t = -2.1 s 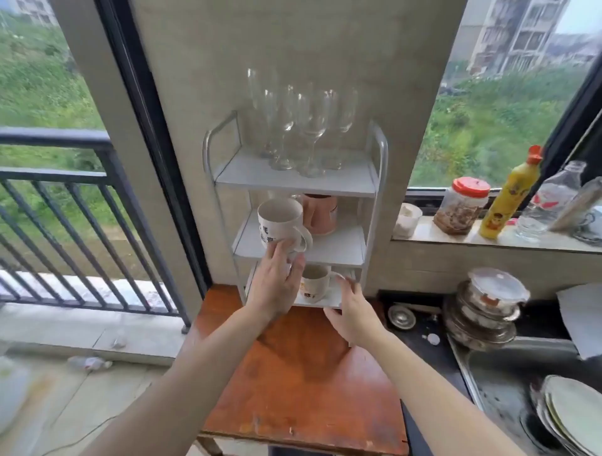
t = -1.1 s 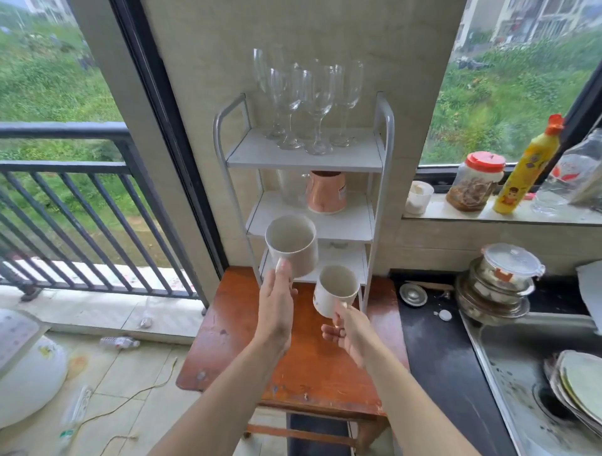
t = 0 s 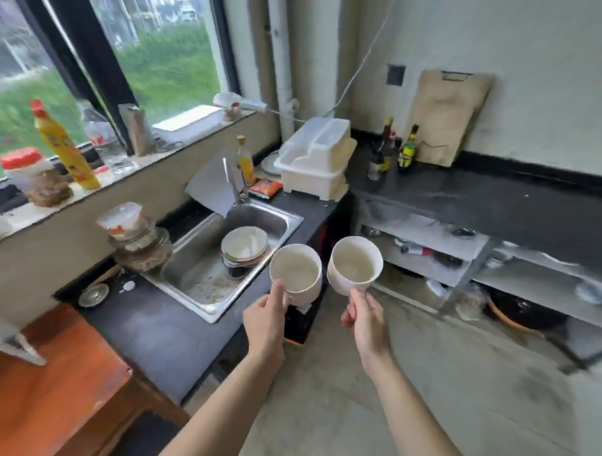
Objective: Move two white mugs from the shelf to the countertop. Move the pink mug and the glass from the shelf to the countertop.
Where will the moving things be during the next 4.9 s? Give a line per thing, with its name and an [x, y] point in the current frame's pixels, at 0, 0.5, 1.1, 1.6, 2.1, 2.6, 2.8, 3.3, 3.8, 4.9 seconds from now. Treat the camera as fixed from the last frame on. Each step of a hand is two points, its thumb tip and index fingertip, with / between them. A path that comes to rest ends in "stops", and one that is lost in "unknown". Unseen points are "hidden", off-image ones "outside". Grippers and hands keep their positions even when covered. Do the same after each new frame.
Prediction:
white mug with dark print: [296, 274] [484, 210] [598, 141] outside outside outside outside outside outside hidden
white tapered mug: [355, 265] [551, 231] outside outside outside outside outside outside outside hidden
left hand: [284, 283]/[283, 303] [458, 230]/[449, 243] [577, 164]/[577, 172] outside outside outside outside outside outside [350, 176]/[300, 175]
right hand: [354, 287]/[356, 311] [532, 254]/[534, 269] outside outside outside outside outside outside outside [350, 152]/[330, 115]

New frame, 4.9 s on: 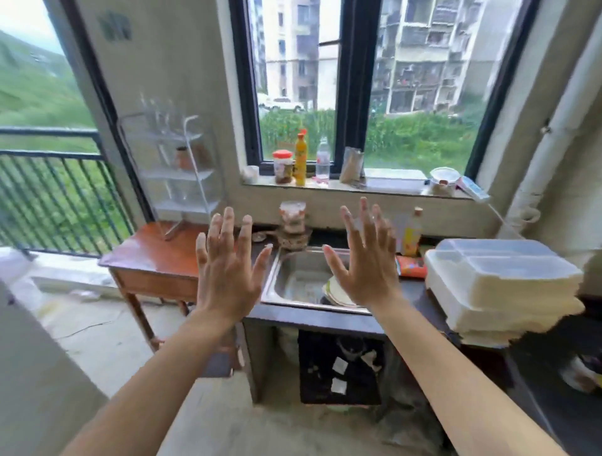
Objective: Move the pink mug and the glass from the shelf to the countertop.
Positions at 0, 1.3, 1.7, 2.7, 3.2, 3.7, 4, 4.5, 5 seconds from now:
pink mug: [185, 158] [185, 158] [185, 158] [184, 160] [177, 160] [180, 184] [216, 199] [316, 291] outside
ribbed glass cup: hidden [170, 154] [170, 154] [167, 154] [155, 161] [156, 182] [189, 191] [288, 238] [552, 419]
left hand: [267, 248]/[246, 221] [151, 130]/[140, 122] [157, 157]/[153, 156] [168, 151]/[173, 152] [160, 170]/[157, 173] [159, 193]/[156, 197] [191, 205]/[186, 206] [274, 258]/[272, 263] [532, 411]/[495, 428]
right hand: [326, 247]/[344, 209] [187, 125]/[197, 113] [171, 145]/[173, 141] [184, 158]/[190, 158] [181, 163]/[176, 170] [183, 194]/[177, 198] [213, 210]/[210, 219] [308, 310]/[294, 317] outside

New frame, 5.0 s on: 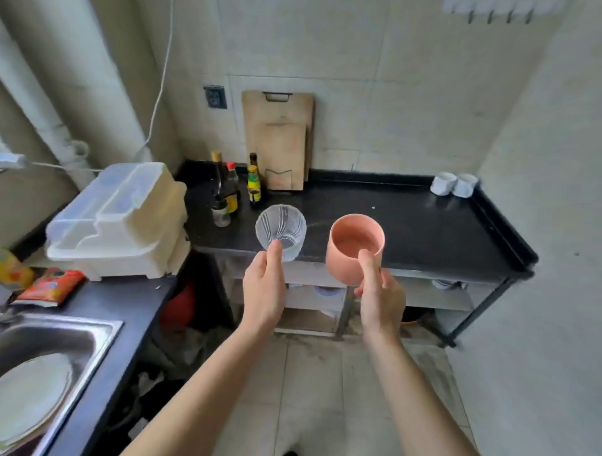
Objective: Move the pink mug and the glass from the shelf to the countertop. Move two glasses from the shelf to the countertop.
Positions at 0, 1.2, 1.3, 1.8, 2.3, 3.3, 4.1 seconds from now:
pink mug: [355, 248] [471, 170] [460, 173] [434, 183] [425, 179] [431, 162] hidden
ribbed glass cup: [280, 231] [419, 175] [413, 177] [396, 192] stops
left hand: [274, 239]/[276, 271] [430, 162]/[432, 171] [423, 165]/[424, 172] [404, 179]/[405, 182] [402, 177]/[406, 184] [402, 156]/[394, 160] [316, 155]/[286, 145]
right hand: [366, 250]/[357, 280] [480, 171]/[469, 184] [469, 173]/[459, 187] [440, 183]/[435, 191] [428, 181]/[421, 188] [431, 160]/[433, 165] [333, 131]/[325, 104]

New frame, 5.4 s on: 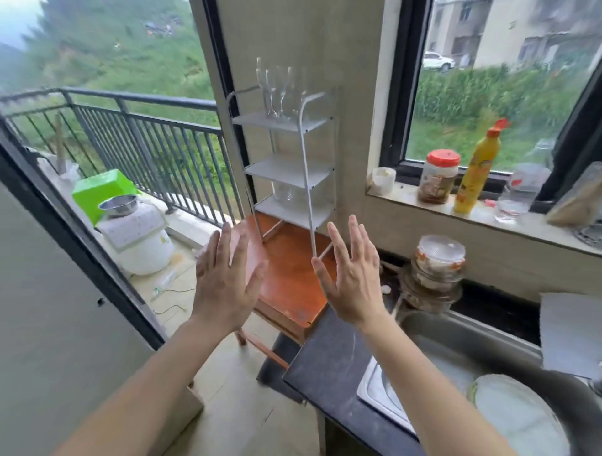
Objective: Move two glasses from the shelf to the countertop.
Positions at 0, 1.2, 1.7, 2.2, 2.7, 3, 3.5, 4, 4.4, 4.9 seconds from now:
smooth curved glass mug: [281, 192] [281, 192] [281, 192] [276, 193] [248, 217] [252, 240] [327, 340] hidden hidden hidden
patterned glass mug: [298, 195] [298, 195] [298, 195] [292, 197] [276, 211] [277, 241] [325, 408] hidden hidden hidden
left hand: [261, 262]/[242, 231] [269, 215]/[274, 204] [285, 206]/[291, 192] [272, 203]/[279, 197] [240, 221]/[240, 224] [244, 235]/[255, 246] [324, 340]/[343, 359] unknown
right hand: [317, 260]/[332, 225] [289, 214]/[298, 204] [299, 212]/[305, 194] [288, 214]/[292, 202] [267, 226]/[271, 234] [279, 251]/[272, 268] [340, 443]/[312, 455] unknown

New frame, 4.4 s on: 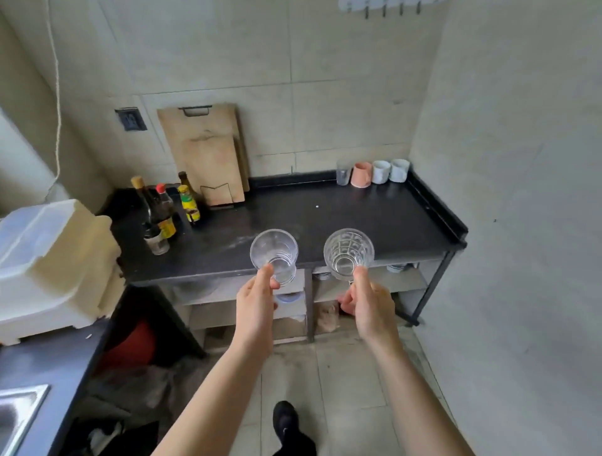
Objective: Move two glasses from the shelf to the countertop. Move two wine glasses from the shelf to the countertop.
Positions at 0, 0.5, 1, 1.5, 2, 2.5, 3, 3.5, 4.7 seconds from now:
smooth curved glass mug: [275, 256] [357, 158] [378, 164] [390, 171] [394, 174] [395, 173] [392, 183] stops
patterned glass mug: [348, 254] [402, 167] [413, 170] [412, 181] stops
left hand: [269, 265]/[274, 284] [352, 165]/[355, 179] [376, 169]/[382, 177] [389, 177]/[393, 178] [394, 172]/[398, 185] [395, 171]/[396, 182] [346, 119]/[333, 113] [240, 149]/[209, 140] unknown
right hand: [360, 267]/[347, 303] [407, 171]/[398, 188] [418, 170]/[409, 181] [418, 179]/[412, 187] [417, 181]/[411, 188] [418, 174]/[414, 185] [380, 121]/[385, 114] [262, 137]/[255, 117] unknown

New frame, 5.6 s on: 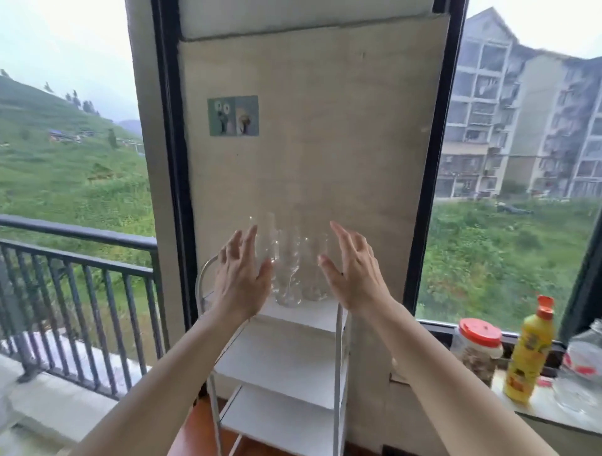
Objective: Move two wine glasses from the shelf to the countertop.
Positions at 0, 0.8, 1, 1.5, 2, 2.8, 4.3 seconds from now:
clear wine glass: [263, 261] [250, 257] [236, 243] [309, 334] outside hidden hidden
clear wine glass: [318, 265] [325, 257] [327, 232] [437, 339] hidden hidden hidden
left hand: [269, 255]/[252, 224] [260, 238]/[237, 230] [250, 222]/[221, 209] [330, 309]/[304, 296] outside unknown
right hand: [323, 255]/[334, 221] [310, 248]/[331, 232] [316, 223]/[348, 197] [424, 324]/[445, 288] unknown

